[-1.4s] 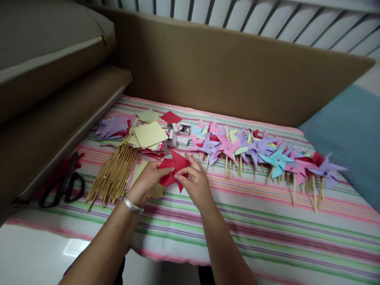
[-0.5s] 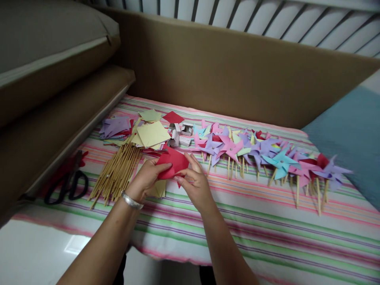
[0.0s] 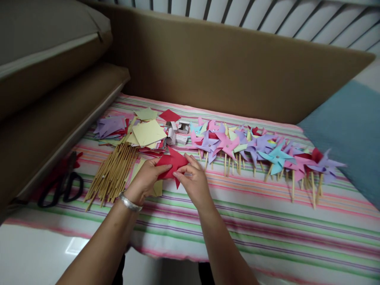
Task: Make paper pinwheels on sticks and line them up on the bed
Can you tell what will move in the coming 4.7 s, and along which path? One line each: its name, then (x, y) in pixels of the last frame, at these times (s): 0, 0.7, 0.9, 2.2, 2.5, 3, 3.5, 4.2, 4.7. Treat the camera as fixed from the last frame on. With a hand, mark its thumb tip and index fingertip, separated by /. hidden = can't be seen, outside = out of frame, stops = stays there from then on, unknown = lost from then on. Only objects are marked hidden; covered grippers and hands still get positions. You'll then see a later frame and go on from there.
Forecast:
red paper pinwheel: (172, 166) (173, 169) (177, 175) (183, 167) (180, 167) (157, 158) (166, 162) (170, 166) (169, 169)
left hand: (175, 165)/(176, 162) (174, 173)/(173, 163) (177, 180)/(178, 166) (183, 168)/(182, 166) (180, 167)/(180, 164) (156, 157)/(155, 155) (166, 164)/(165, 162) (171, 172)/(171, 171) (168, 173)/(168, 172)
right hand: (175, 172)/(176, 174) (178, 171)/(181, 165) (182, 172)/(185, 158) (186, 164)/(197, 150) (183, 164)/(193, 150) (174, 174)/(166, 168) (171, 174)/(169, 174) (174, 171)/(174, 174) (185, 165)/(185, 162)

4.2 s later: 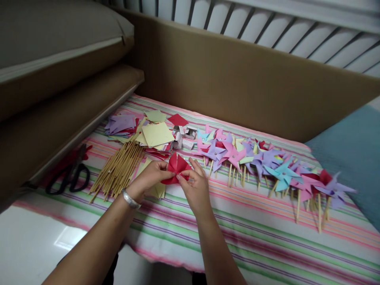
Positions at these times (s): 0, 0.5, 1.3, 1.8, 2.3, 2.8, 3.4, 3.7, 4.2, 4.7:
red paper pinwheel: (176, 169) (175, 172) (188, 178) (184, 173) (165, 161) (175, 169) (175, 172) (176, 173) (176, 174) (182, 187)
left hand: (177, 175)/(177, 174) (174, 175)/(173, 174) (183, 173)/(184, 171) (184, 171)/(184, 170) (167, 161)/(167, 159) (178, 170)/(177, 168) (177, 176)/(178, 174) (177, 177)/(178, 175) (178, 177)/(177, 176) (181, 189)/(181, 190)
right hand: (179, 175)/(179, 177) (192, 170)/(192, 167) (189, 176)/(194, 159) (187, 170)/(194, 158) (174, 179)/(170, 178) (179, 175)/(179, 178) (180, 175)/(179, 178) (181, 175)/(180, 177) (182, 175)/(182, 171) (183, 189)/(179, 168)

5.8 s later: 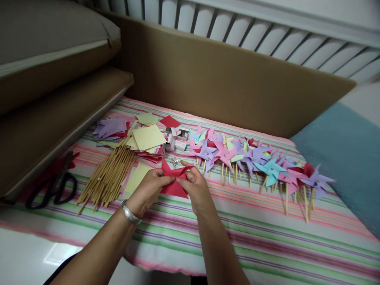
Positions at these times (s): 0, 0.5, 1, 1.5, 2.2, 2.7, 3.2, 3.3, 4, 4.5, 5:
red paper pinwheel: (176, 179) (161, 168) (153, 165) (160, 168) (163, 170) (167, 173) (167, 174) (167, 174) (151, 161) (132, 157) (137, 159)
left hand: (180, 178)/(179, 174) (162, 167)/(163, 166) (154, 164)/(153, 164) (161, 168)/(161, 167) (165, 173)/(166, 171) (170, 176)/(171, 174) (173, 177)/(172, 174) (173, 177)/(172, 174) (155, 163)/(155, 159) (132, 159)/(131, 154) (136, 161)/(135, 156)
right hand: (177, 177)/(182, 160) (176, 174)/(178, 164) (168, 182)/(163, 177) (172, 179)/(167, 178) (169, 178)/(168, 180) (172, 177)/(171, 180) (172, 179)/(171, 180) (173, 178)/(172, 180) (189, 171)/(186, 171) (176, 169)/(175, 170) (181, 185)/(179, 186)

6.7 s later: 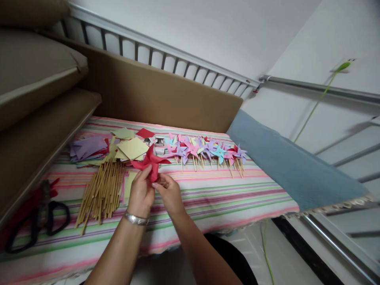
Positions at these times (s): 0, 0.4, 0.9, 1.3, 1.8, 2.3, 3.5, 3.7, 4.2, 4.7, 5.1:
red paper pinwheel: (151, 163) (133, 171) (140, 170) (139, 168) (147, 168) (142, 167) (139, 168) (139, 168) (138, 169) (141, 169) (161, 169)
left hand: (151, 166)/(149, 167) (133, 175)/(131, 171) (141, 172)/(140, 170) (139, 169)/(138, 166) (147, 169)/(145, 166) (143, 167)/(140, 166) (142, 168)/(140, 167) (142, 168)/(139, 166) (140, 169)/(138, 168) (145, 168)/(143, 166) (164, 168)/(162, 166)
right hand: (158, 182)/(156, 177) (170, 182)/(166, 181) (169, 178)/(166, 182) (174, 177)/(170, 177) (168, 177)/(165, 178) (169, 173)/(165, 172) (161, 176)/(160, 178) (163, 172)/(160, 173) (163, 179)/(158, 180) (166, 172)/(164, 172) (170, 172)/(168, 172)

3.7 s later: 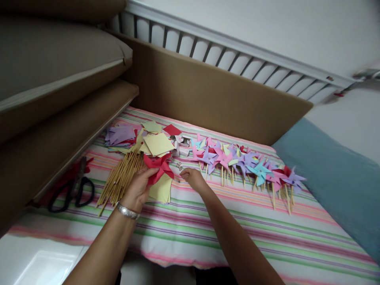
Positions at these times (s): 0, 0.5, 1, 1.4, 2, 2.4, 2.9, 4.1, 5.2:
red paper pinwheel: (159, 167) (157, 168) (161, 169) (182, 173) (198, 175) (194, 174) (193, 175) (195, 177) (195, 180)
small metal pin: (179, 181) (182, 179) (186, 177) (190, 179) (201, 178) (198, 177) stops
left hand: (162, 168)/(160, 165) (160, 169)/(158, 166) (165, 169)/(163, 165) (186, 174)/(184, 170) (203, 176)/(201, 172) (199, 175)/(198, 172) (198, 176)/(196, 174) (199, 178)/(197, 176) (198, 179)/(195, 178)
right hand: (183, 175)/(180, 175) (182, 183)/(176, 182) (187, 177)/(184, 177) (192, 180)/(189, 179) (200, 179)/(198, 177) (198, 177)/(196, 177) (197, 178)/(195, 177) (198, 177)/(199, 178) (194, 179)/(192, 177)

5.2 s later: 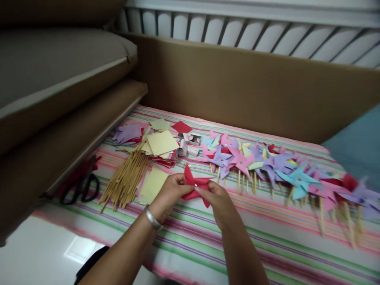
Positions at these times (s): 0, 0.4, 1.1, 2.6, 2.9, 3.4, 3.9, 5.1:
red paper pinwheel: (196, 186) (195, 187) (195, 187) (229, 198) (224, 197) stops
wooden stick: hidden hidden hidden (194, 194) (194, 194) (191, 195) (183, 200) (199, 199)
left hand: (198, 186)/(196, 184) (198, 188)/(191, 187) (131, 162)/(131, 162) (205, 182)/(210, 178) (205, 182)/(209, 183) (203, 183)/(207, 185) (198, 179)/(200, 177) (211, 193)/(216, 191)
right hand: (194, 186)/(193, 182) (193, 187)/(194, 181) (194, 186)/(194, 182) (229, 196)/(225, 195) (225, 197)/(221, 195) (224, 197)/(219, 195) (220, 196)/(219, 196) (223, 195)/(222, 193)

